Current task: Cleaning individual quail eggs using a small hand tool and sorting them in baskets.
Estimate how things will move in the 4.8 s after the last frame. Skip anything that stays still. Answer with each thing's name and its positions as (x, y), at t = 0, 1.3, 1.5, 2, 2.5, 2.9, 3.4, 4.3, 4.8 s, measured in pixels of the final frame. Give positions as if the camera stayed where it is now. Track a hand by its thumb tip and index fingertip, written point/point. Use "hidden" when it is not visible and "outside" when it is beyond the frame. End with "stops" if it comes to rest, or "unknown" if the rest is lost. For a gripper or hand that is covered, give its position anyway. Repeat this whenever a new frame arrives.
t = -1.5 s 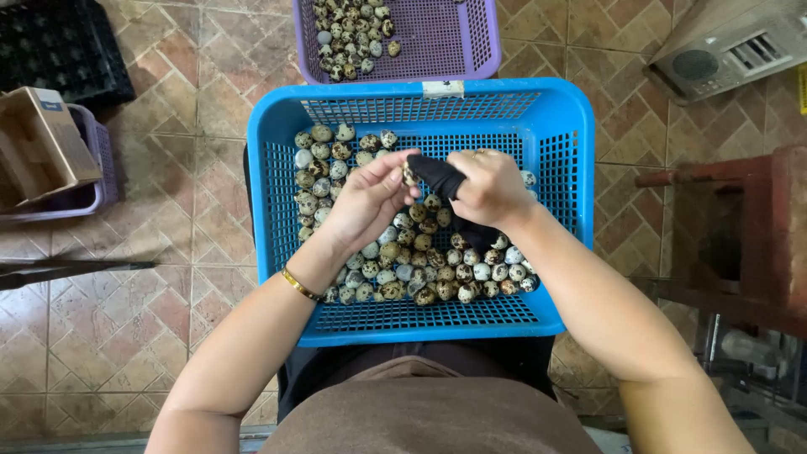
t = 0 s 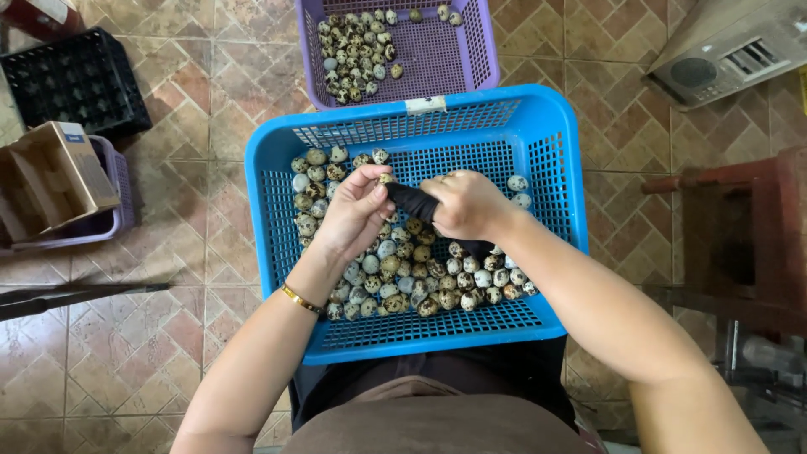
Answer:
black cloth: (422, 206) (416, 195) (425, 181) (442, 182) (434, 191) (425, 196) (430, 189) (438, 178) (433, 192)
dark-speckled quail egg: (386, 182) (395, 177) (395, 177) (398, 178) (401, 172) (399, 173) stops
left hand: (385, 186)/(388, 168) (380, 172)/(395, 160) (386, 169)/(402, 159) (399, 186)/(398, 154) (392, 174)/(402, 158) stops
right hand: (436, 204)/(437, 205) (409, 209)/(438, 199) (408, 198)/(432, 186) (451, 179)/(459, 180) (463, 186)/(434, 166) (454, 189)/(423, 174) (458, 182)/(425, 163) (460, 177)/(440, 161) (457, 184)/(430, 175)

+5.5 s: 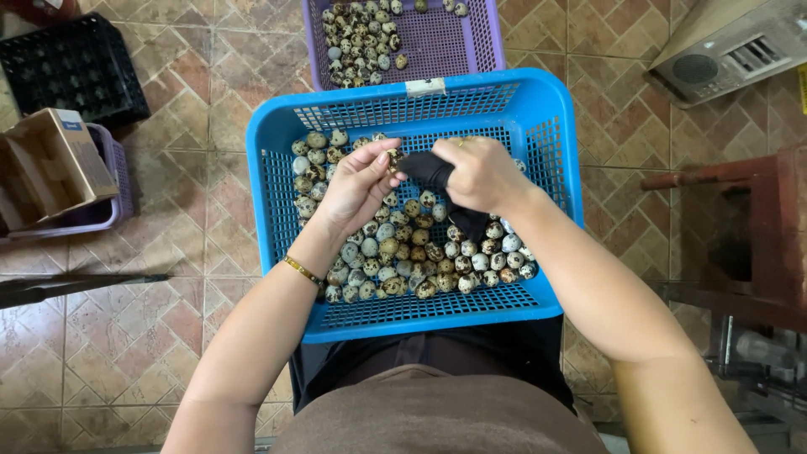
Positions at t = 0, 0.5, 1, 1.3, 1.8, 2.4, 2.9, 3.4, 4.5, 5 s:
black cloth: (431, 172) (429, 176) (429, 176) (430, 175) (436, 160) (429, 166) (420, 180) (412, 184) (461, 218) (429, 165)
dark-speckled quail egg: (393, 159) (394, 158) (395, 159) (395, 158) (400, 166) (398, 168) hidden hidden (417, 179) (418, 176)
left hand: (386, 158)/(398, 142) (384, 157)/(395, 142) (385, 160)/(397, 145) (386, 160)/(398, 145) (402, 167)/(409, 143) (411, 180)/(404, 147) (413, 190)/(407, 159) (413, 190)/(406, 160) outside (640, 428)/(685, 425)
right hand: (457, 168)/(437, 159) (451, 170)/(430, 165) (461, 163)/(452, 174) (462, 165)/(465, 184) (464, 157)/(448, 153) (452, 164)/(453, 175) (447, 174)/(450, 184) (429, 187)/(440, 189) (414, 192)/(443, 187) (420, 191)/(440, 180)

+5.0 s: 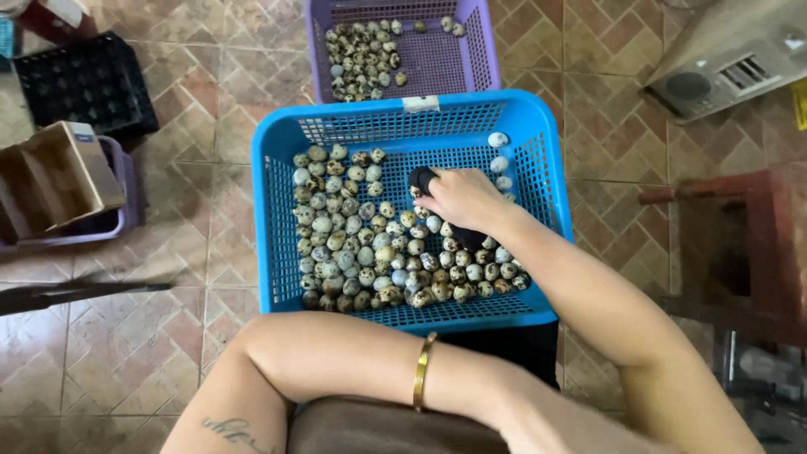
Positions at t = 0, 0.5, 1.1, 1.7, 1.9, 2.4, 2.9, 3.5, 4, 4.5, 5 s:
blue plastic basket: (410, 217) (410, 217) (410, 217) (417, 233) (422, 233) (428, 229) (422, 223) (405, 213) (403, 212) (408, 212) (407, 220)
black cloth: (426, 180) (436, 171) (506, 158) (546, 212) (554, 220) (541, 216) (541, 210) (542, 194) (540, 197) (526, 191) (511, 187)
dark-speckled quail egg: (416, 190) (420, 176) (417, 169) hidden hidden hidden hidden hidden hidden hidden hidden
left hand: (628, 442)/(674, 440) (395, 126)/(398, 113) (409, 162)/(427, 152) outside (373, 2)/(389, 7) (403, 112)/(399, 111) (411, 53)/(394, 75) (278, 234)/(268, 195) (274, 258)/(267, 198) (287, 223)/(223, 152) (361, 186)/(353, 176)
right hand: (417, 205)/(437, 195) (416, 192)/(432, 176) (488, 150)/(518, 138) (562, 165)/(600, 182) (574, 176)/(610, 192) (558, 174)/(588, 183) (556, 166)/(587, 169) (549, 143)/(589, 152) (555, 148)/(585, 155) (548, 144)/(569, 149) (538, 147)/(546, 137)

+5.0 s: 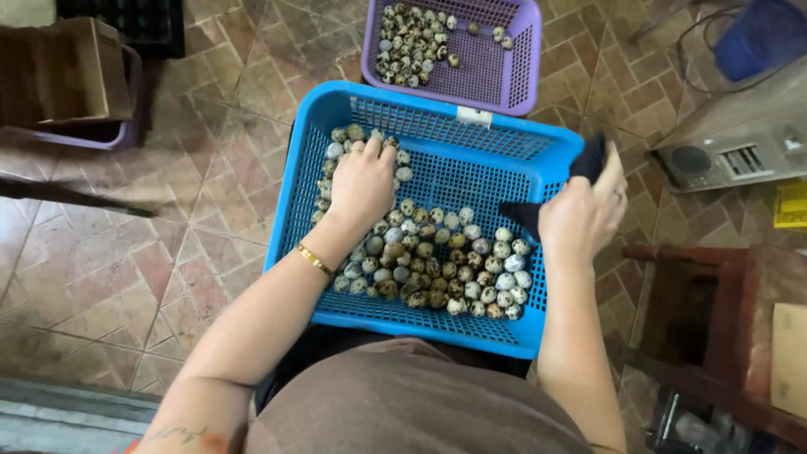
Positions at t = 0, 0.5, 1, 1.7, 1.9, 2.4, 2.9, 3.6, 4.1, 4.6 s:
black cloth: (532, 217) (479, 176) (452, 194) (458, 190) (450, 193) (456, 186) (459, 187) (415, 206) (328, 259) hidden
pale speckled quail egg: hidden hidden (428, 171) (439, 179) (434, 168) (433, 174) (437, 175) (441, 186) (444, 194) hidden
left hand: (388, 176)/(384, 164) (383, 177)/(381, 170) (421, 167)/(429, 157) (436, 183)/(440, 161) (429, 171)/(436, 158) (432, 180)/(435, 154) (439, 185)/(444, 155) (425, 181)/(438, 167) (439, 195)/(455, 186) (438, 203)/(452, 192)
right hand: (568, 188)/(578, 180) (480, 197)/(474, 163) (464, 214)/(458, 209) (468, 217)/(451, 164) (460, 220)/(450, 192) (465, 219)/(460, 199) (472, 213)/(459, 190) (428, 218)/(429, 223) (233, 307)/(260, 314) (292, 223)/(294, 219)

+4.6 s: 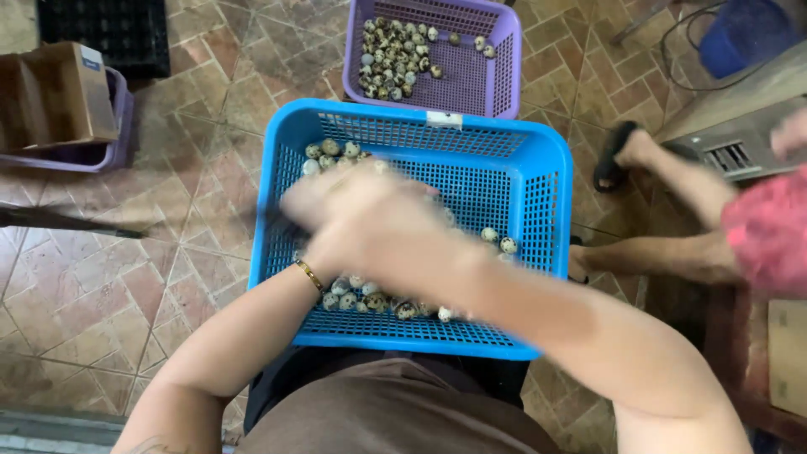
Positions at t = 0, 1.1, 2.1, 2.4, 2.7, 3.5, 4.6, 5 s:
black cloth: hidden (442, 202) (444, 203) (452, 195) (445, 203) (450, 198) (463, 191) (448, 206)
left hand: (419, 208)/(434, 196) (414, 181)/(424, 162) (411, 178)/(425, 165) (413, 181)/(429, 171) (410, 177)/(426, 166) (420, 190)/(425, 167) (427, 198)/(432, 176) (416, 183)/(425, 165)
right hand: (264, 234)/(266, 230) (468, 208)/(465, 214) (476, 204)/(461, 201) (479, 202)/(469, 202) (477, 204)/(463, 205) (479, 203)/(472, 207) (456, 199)/(480, 213) (469, 212)/(458, 193)

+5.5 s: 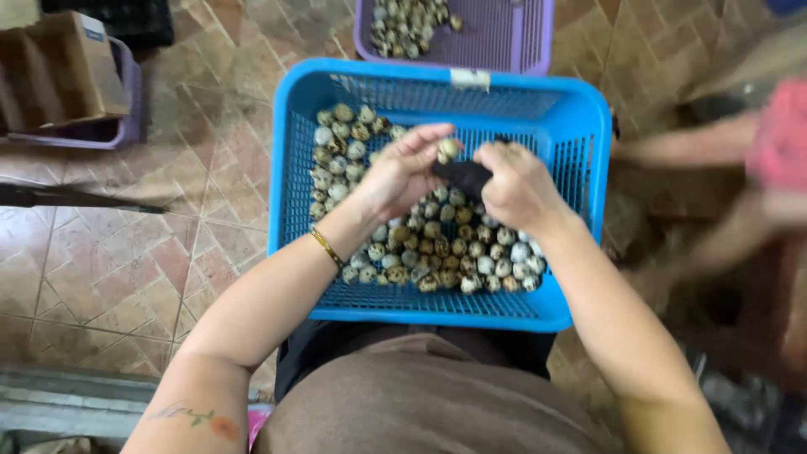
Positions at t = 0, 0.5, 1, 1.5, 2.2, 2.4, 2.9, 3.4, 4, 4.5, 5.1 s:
black cloth: (467, 178) (475, 164) (477, 157) (467, 172) (480, 160) (483, 160) (465, 169) (476, 160) (485, 160) (469, 168) (460, 169)
right hand: (489, 176)/(472, 158) (500, 169)/(488, 171) (492, 165)/(486, 159) (493, 174)/(485, 178) (500, 162)/(496, 174) (503, 169)/(496, 172) (488, 176)/(481, 162) (493, 169)/(484, 166) (498, 164)/(492, 171) (489, 178)/(480, 166) (485, 180)/(472, 166)

